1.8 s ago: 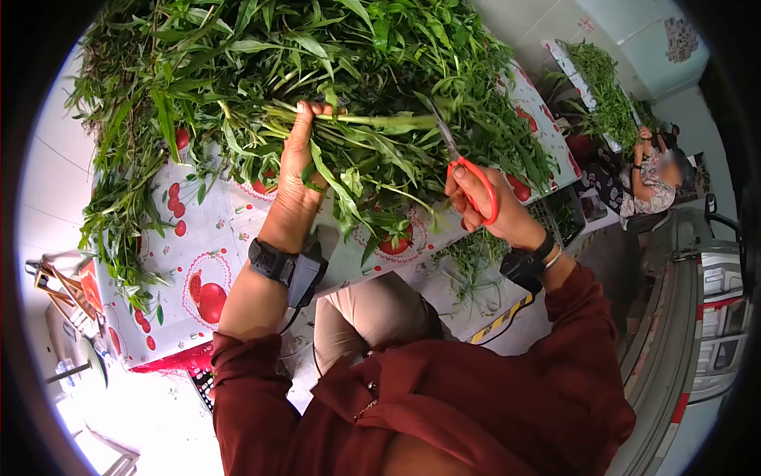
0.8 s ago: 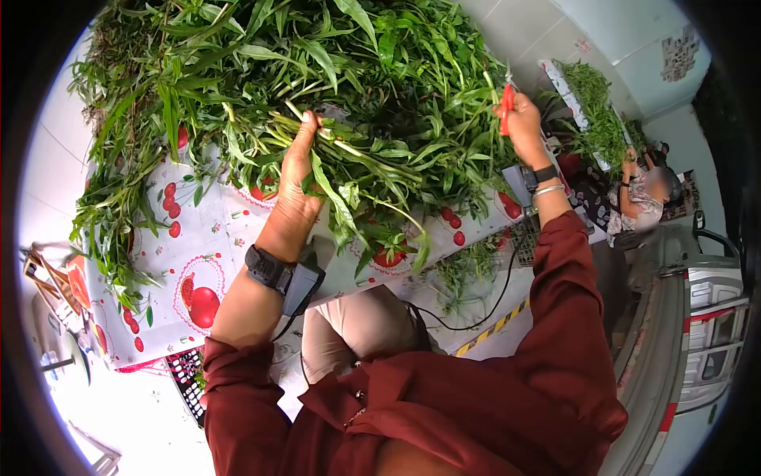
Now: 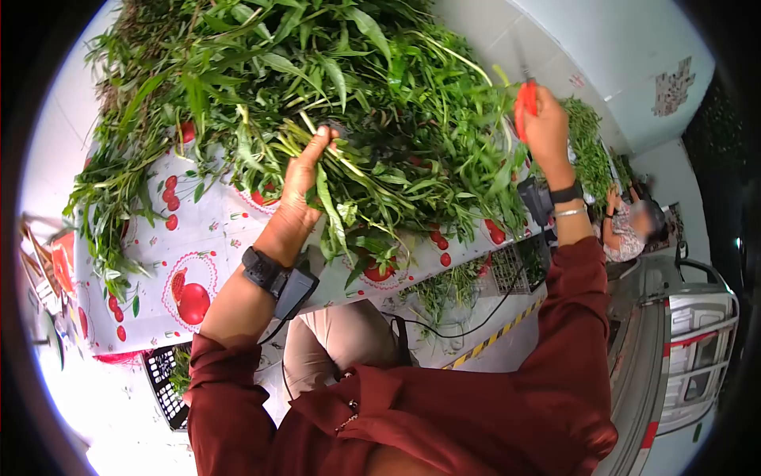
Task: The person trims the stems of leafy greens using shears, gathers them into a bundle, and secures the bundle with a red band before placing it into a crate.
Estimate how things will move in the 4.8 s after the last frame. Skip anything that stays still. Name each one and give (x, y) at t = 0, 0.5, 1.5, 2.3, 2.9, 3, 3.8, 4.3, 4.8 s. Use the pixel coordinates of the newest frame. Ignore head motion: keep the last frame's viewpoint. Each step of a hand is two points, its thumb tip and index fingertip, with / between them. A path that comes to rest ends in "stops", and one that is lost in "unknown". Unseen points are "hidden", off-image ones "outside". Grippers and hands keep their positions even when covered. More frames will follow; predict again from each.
red-handled shears: (527, 98) (490, 87) (362, 129) (377, 140) (369, 137) (367, 140) (515, 102) (468, 84) (526, 122)
left hand: (324, 128)/(337, 138) (340, 133)/(348, 136) (349, 140)/(354, 140) (343, 137)/(348, 136) (348, 142)/(355, 141) (348, 142)/(356, 143) (344, 152)/(351, 142) (335, 138)/(350, 128) (339, 144)/(344, 142)
right hand: (518, 101)/(522, 91) (493, 99)/(496, 76) (374, 138)/(371, 119) (369, 153)/(373, 152) (355, 155)/(367, 150) (352, 161)/(368, 153) (501, 108)/(501, 107) (450, 92)/(453, 91) (504, 139)/(511, 134)

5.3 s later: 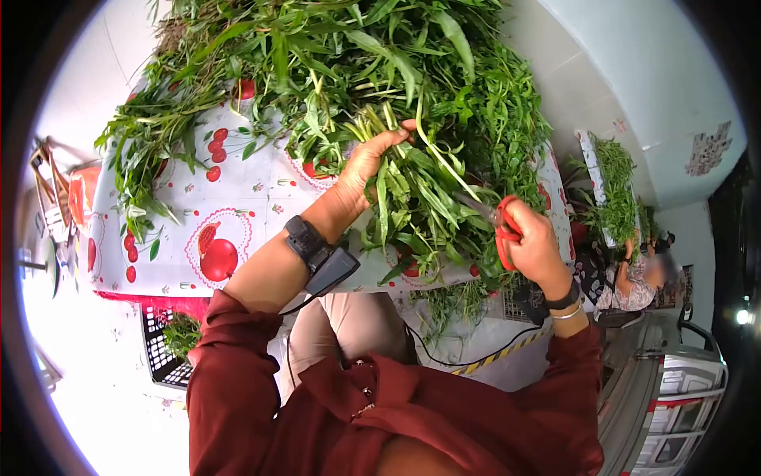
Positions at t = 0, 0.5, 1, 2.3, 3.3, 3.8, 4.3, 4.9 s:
red-handled shears: (499, 221) (498, 243) (495, 222) (503, 242) (514, 177) (456, 167) (495, 180) (540, 229)
left hand: (405, 132)/(417, 127) (409, 135)/(424, 126) (415, 140)/(425, 132) (402, 129)/(405, 126) (409, 131)/(415, 126) (415, 135)/(424, 131) (396, 175)/(417, 137) (408, 168)/(412, 136)
right hand: (504, 228)/(503, 213) (510, 247)/(506, 232) (503, 229)/(502, 209) (508, 238)/(487, 257) (496, 188)/(505, 184) (447, 180)/(453, 178) (479, 183)/(485, 176) (531, 224)/(531, 219)

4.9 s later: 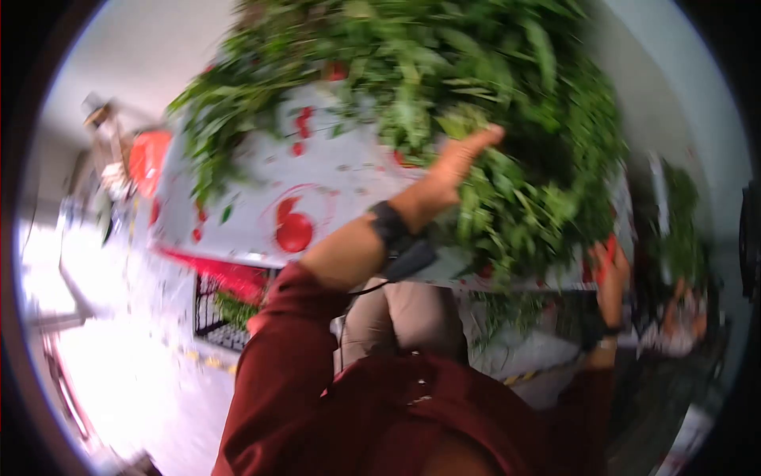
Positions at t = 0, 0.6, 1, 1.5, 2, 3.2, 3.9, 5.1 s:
red-handled shears: (606, 250) (622, 218) (625, 152) (592, 80) (635, 143) (565, 200) (527, 209) (639, 151)
left hand: (496, 170)/(501, 138) (485, 124)/(484, 138) (485, 127)/(482, 138) (483, 127)/(481, 142) (488, 124)/(490, 141) (498, 130)/(508, 133) (506, 139)/(519, 141) (501, 140)/(503, 147)
right hand: (599, 243)/(600, 238) (607, 219)/(613, 219) (614, 151)/(617, 146) (589, 83)/(593, 82) (618, 146)/(621, 142) (555, 208)/(561, 193) (535, 223)/(534, 204) (620, 150)/(624, 147)

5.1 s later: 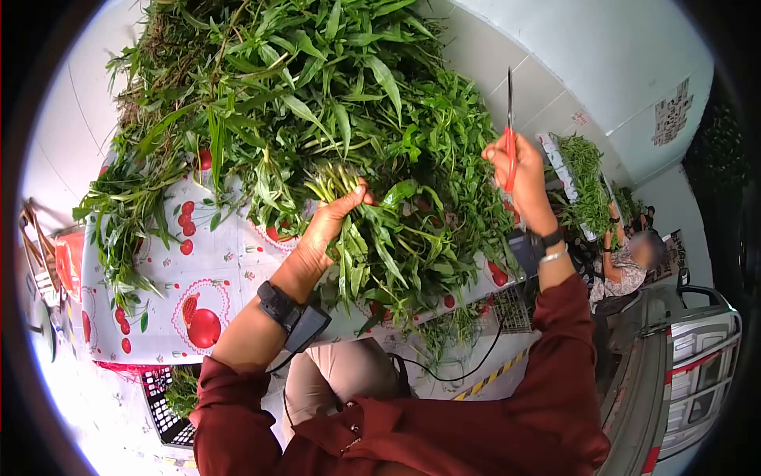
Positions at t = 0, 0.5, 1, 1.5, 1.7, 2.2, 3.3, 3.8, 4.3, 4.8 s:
red-handled shears: (510, 145) (457, 97) (493, 137) (485, 203) (470, 223) (449, 255) (437, 211) (456, 208) (415, 215) (444, 205)
left hand: (362, 188)/(367, 193) (358, 187)/(363, 199) (358, 186)/(362, 199) (361, 188)/(369, 189) (361, 189)/(375, 182) (357, 190)/(373, 191) (362, 191)/(374, 189) (364, 190)/(372, 177) (364, 197)/(376, 181) (357, 184)/(367, 183)
right hand: (489, 152)/(493, 148) (441, 100)/(453, 102) (482, 146)/(484, 143) (464, 219)/(473, 210) (450, 237)/(456, 225) (457, 261)/(450, 247) (428, 224)/(436, 216) (466, 211)/(463, 194) (432, 215)/(424, 198) (448, 213)/(443, 202)

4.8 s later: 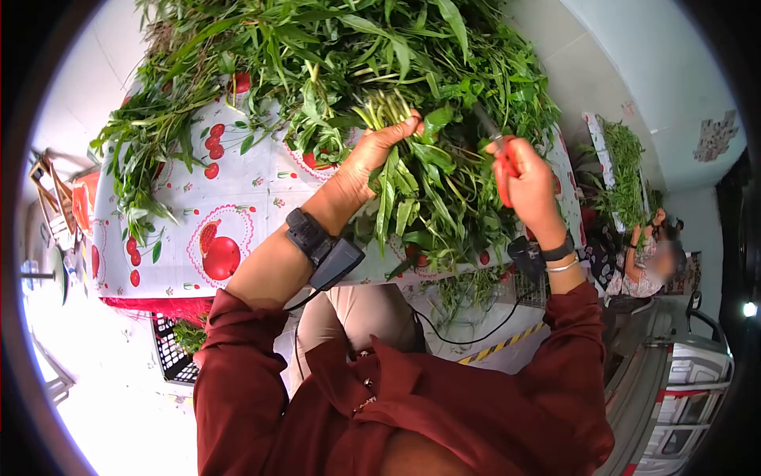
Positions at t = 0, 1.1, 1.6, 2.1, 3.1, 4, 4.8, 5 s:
red-handled shears: (501, 155) (517, 222) (488, 202) (490, 203) stops
large bundle of leafy greens: (414, 169) (224, 201) (132, 421) (182, 429) (216, 410) (202, 392) (172, 384) (191, 372)
left hand: (410, 118)/(420, 120) (61, 193)/(90, 181) unknown
right hand: (501, 165)/(498, 153) (513, 228)/(514, 221) (491, 208)/(497, 196) (423, 236)/(413, 211) (222, 376)/(207, 381) (215, 381)/(211, 374) (197, 410)/(156, 358) (196, 380)/(161, 322)

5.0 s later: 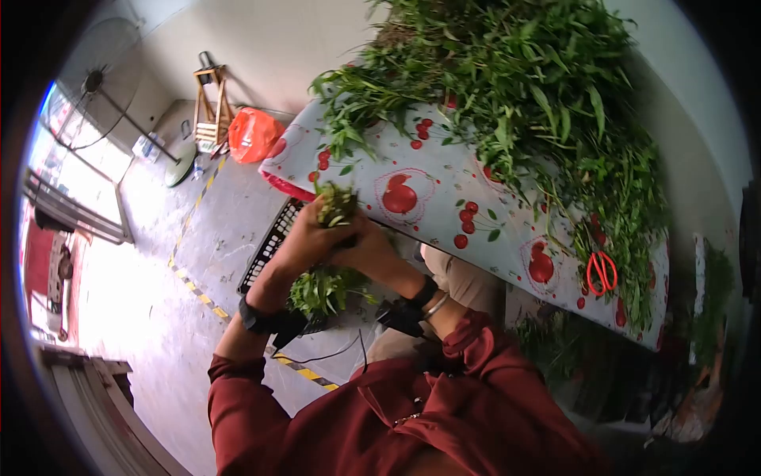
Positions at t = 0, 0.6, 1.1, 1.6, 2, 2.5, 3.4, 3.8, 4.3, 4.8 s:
large bundle of leafy greens: (331, 248) (356, 232) (391, 225) (397, 223) (403, 222) (403, 225) (389, 228) stops
small bunch of leafy greens: (359, 98) (359, 98) (359, 98) (374, 86) (372, 90) (362, 111) (377, 168) (379, 166) (377, 165) (372, 167)
left hand: (358, 222)/(355, 212) (390, 204)/(383, 188) (444, 211)/(426, 195) (414, 105)/(416, 92) (412, 105)/(404, 96) (395, 96)/(387, 93) (412, 179)/(417, 173) (416, 182)/(419, 176) (409, 197)/(418, 183) (418, 225)/(420, 195)
right hand: (326, 259)/(331, 204) (345, 231)/(349, 199) (396, 204)/(401, 185) (411, 202)/(410, 196) (412, 202)/(410, 197) (412, 202)/(407, 198) (401, 206)/(399, 189) (397, 206)/(395, 190) (392, 208)/(396, 183) (383, 216)/(393, 186)

